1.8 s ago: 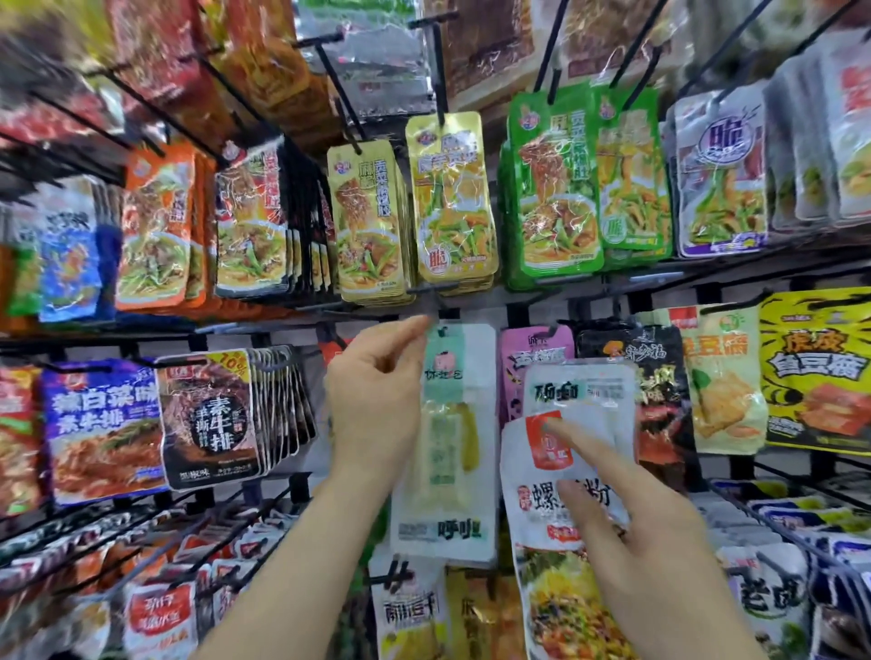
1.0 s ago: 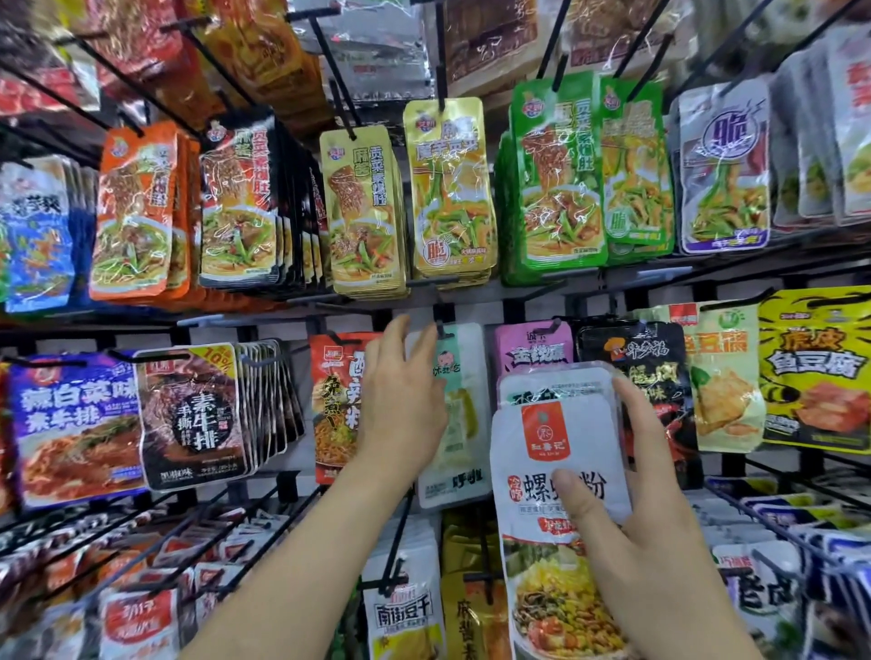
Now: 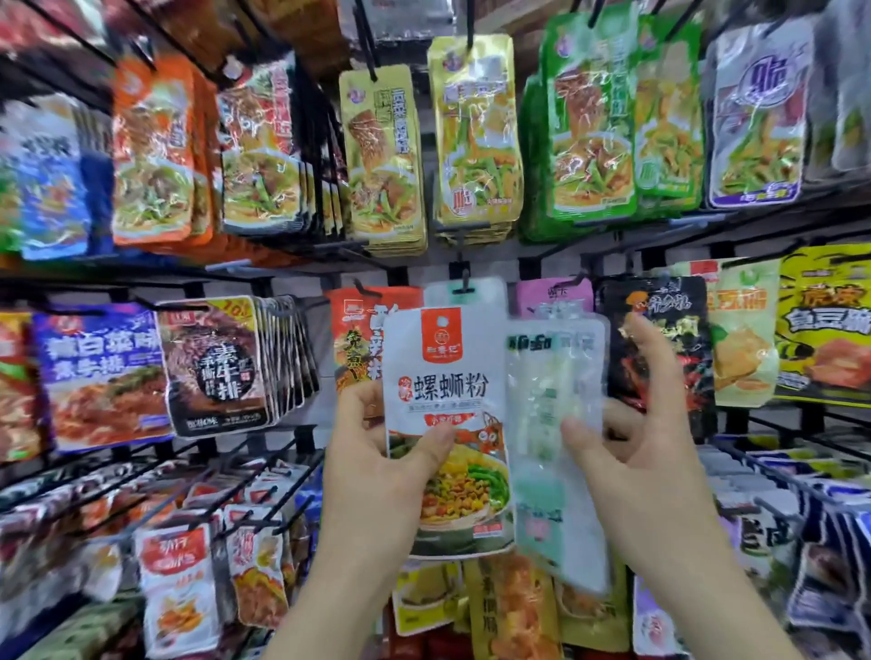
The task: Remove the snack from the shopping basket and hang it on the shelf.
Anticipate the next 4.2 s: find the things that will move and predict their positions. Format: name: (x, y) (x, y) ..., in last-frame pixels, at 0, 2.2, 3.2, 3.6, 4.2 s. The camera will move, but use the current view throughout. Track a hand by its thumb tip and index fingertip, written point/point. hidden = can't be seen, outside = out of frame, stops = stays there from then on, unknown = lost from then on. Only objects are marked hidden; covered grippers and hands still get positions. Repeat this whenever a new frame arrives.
white luosifen noodle packet: (446, 430) (286, 379) (296, 338) stops
translucent white and mint snack packet: (555, 446) (304, 392) (286, 422) (332, 443) (463, 393)
left hand: (452, 425)/(407, 380) (289, 346)/(297, 303) (236, 367)/(259, 335) (318, 355)/(313, 324) (437, 329)/(443, 262)
right hand: (566, 408)/(593, 320) (324, 393)/(312, 418) (286, 423)/(265, 430) (355, 357)/(370, 308) (484, 299)/(457, 274)

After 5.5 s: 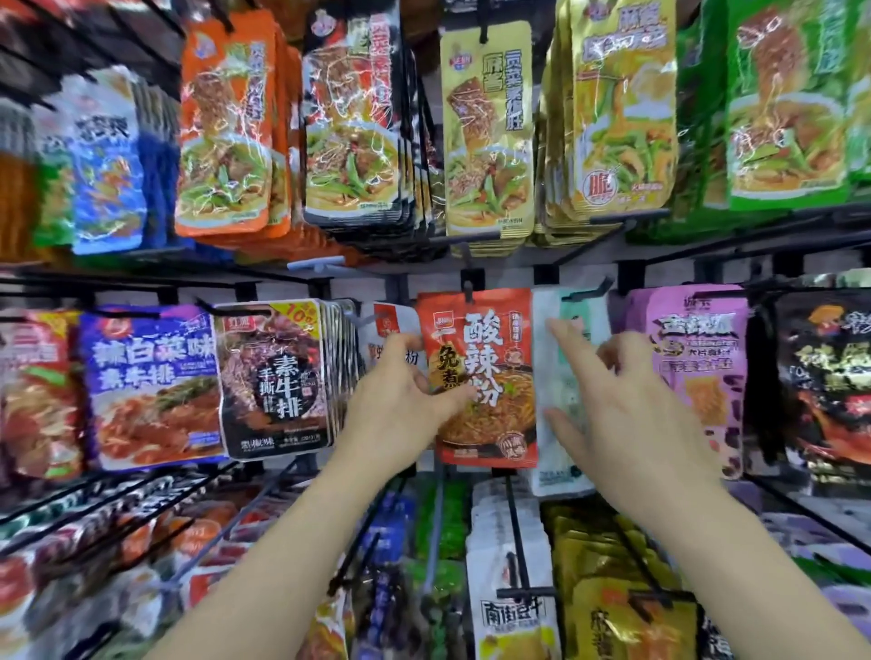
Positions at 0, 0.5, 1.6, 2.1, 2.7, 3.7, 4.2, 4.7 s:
left hand: (474, 378)/(426, 337) (417, 418)/(417, 380) unknown
right hand: (555, 419)/(560, 324) (571, 462)/(555, 441) unknown

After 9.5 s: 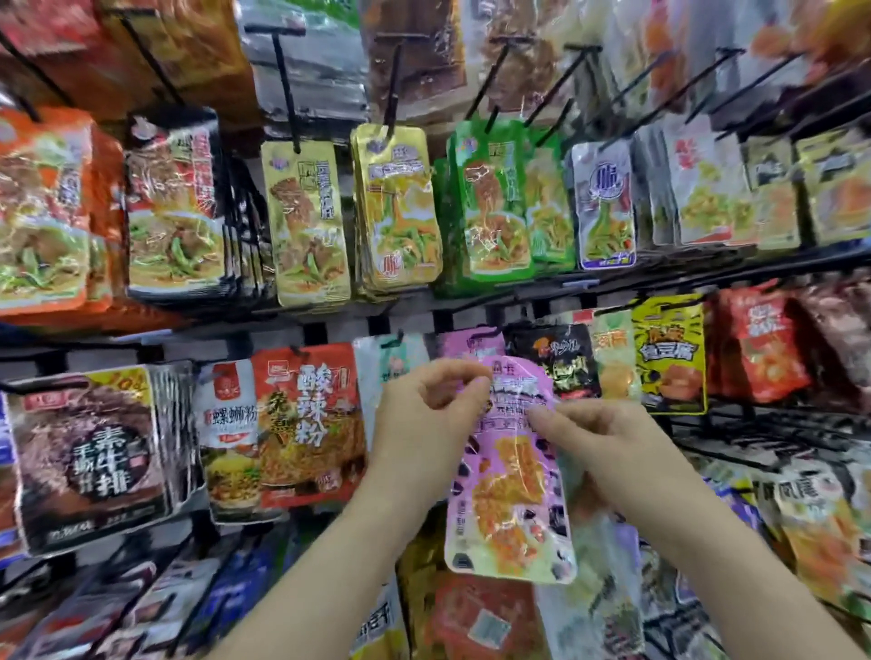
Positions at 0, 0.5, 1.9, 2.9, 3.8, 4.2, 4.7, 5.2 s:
translucent white and mint snack packet: (592, 544) (609, 496) (671, 479) (502, 483) (426, 440) (417, 444) (410, 419) (430, 387)
translucent white and mint snack packet: hidden hidden hidden (582, 564) (524, 495) (540, 478) (562, 464) (512, 475)
red hot-and-sour noodle packet: (483, 612) (512, 535) (583, 518) (489, 636) (439, 571) (492, 537) (523, 517) (457, 518)
pink snack packet with dark spots: (510, 469) (552, 404) (509, 396) (509, 354) stops
left hand: (490, 370)/(495, 364) (504, 332)/(502, 310) (475, 395)/(468, 344) (463, 501)/(457, 418) (395, 361)/(394, 313) (394, 364)/(397, 310) (389, 389)/(381, 326) (513, 463)/(459, 395)
right hand: (523, 406)/(560, 469) (534, 358)/(523, 397) (635, 417)/(668, 364) (490, 428)/(483, 392) (478, 419)/(465, 387) (501, 410)/(483, 386) (527, 415)/(530, 409) (501, 411)/(501, 402)

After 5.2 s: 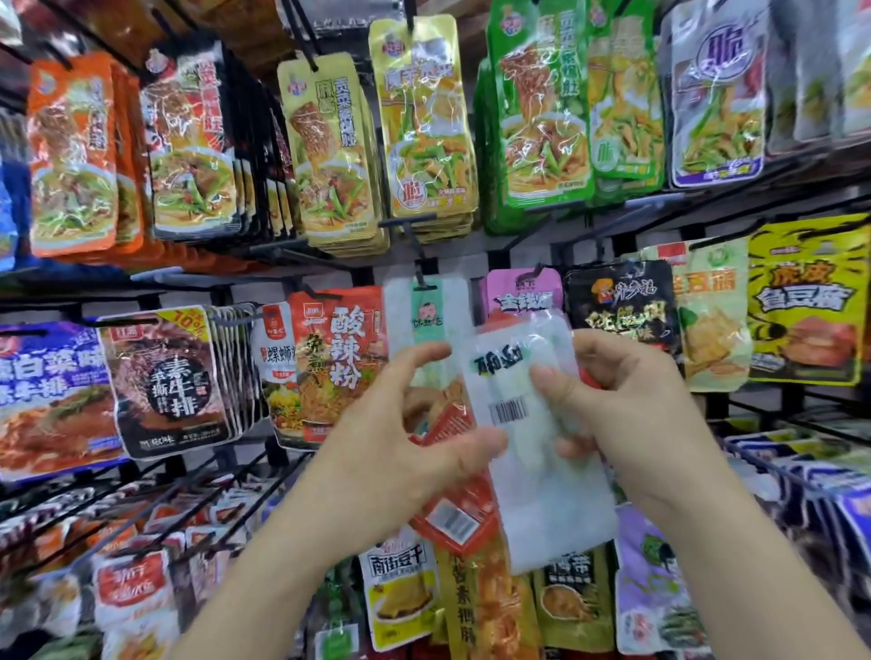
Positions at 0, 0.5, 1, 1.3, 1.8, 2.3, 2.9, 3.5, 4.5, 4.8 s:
translucent white and mint snack packet: (536, 442) (503, 423) (451, 446) (413, 451) (420, 428) (420, 410) (433, 388) (425, 356) stops
red hot-and-sour noodle packet: (456, 483) (423, 422) (350, 514) (344, 614) (339, 576) (345, 547) (358, 438) (268, 410) (281, 451) (311, 486)
left hand: (517, 430)/(472, 345) (444, 436)/(439, 390) (416, 422)/(418, 475) (380, 426)/(397, 447) (383, 418)/(393, 425) (384, 392)/(396, 407) (385, 406)/(386, 401) (273, 417)/(259, 366) (286, 521)/(216, 452) (266, 476)/(217, 396)
right hand: (529, 366)/(528, 356) (543, 350)/(546, 336) (433, 541)/(442, 546) (513, 400)/(487, 355) (424, 259)/(419, 288) (423, 263)/(433, 277) (425, 344)/(437, 257) (415, 344)/(419, 315) (382, 407)/(377, 398) (334, 390)/(330, 368)

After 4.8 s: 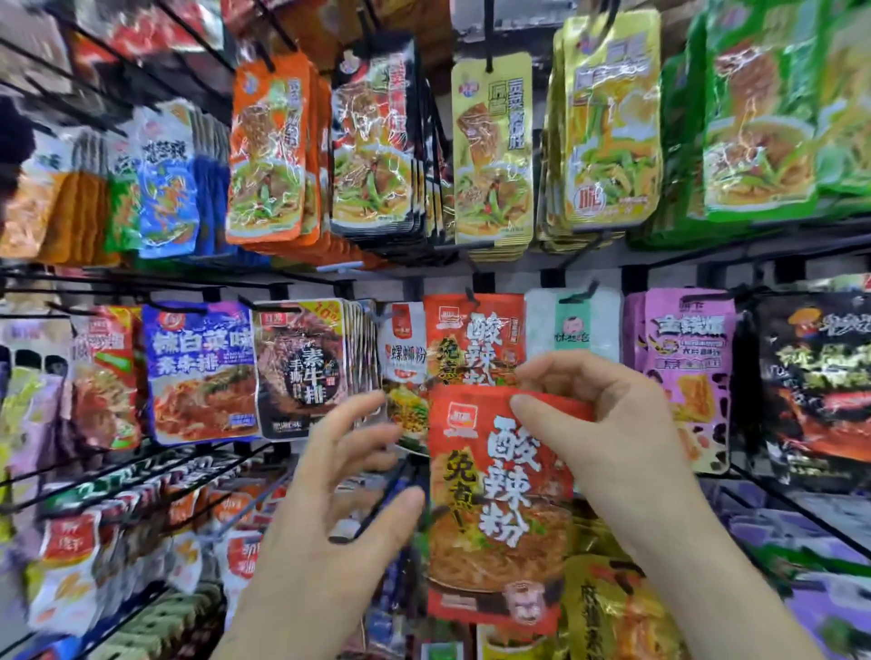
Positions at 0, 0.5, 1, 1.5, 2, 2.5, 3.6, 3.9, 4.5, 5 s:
red hot-and-sour noodle packet: (501, 504) (471, 391) (469, 398) (470, 378) (487, 370) (438, 375) hidden hidden hidden hidden
left hand: (447, 484)/(409, 396) (463, 315)/(470, 280) (456, 320)/(460, 285) (462, 364)/(450, 304) (471, 389)/(450, 315) (475, 483)/(500, 466) unknown
right hand: (504, 401)/(509, 378) (491, 307)/(488, 293) (486, 306)/(476, 290) (483, 372)/(490, 288) (560, 409)/(562, 350) (564, 519)/(541, 502) unknown

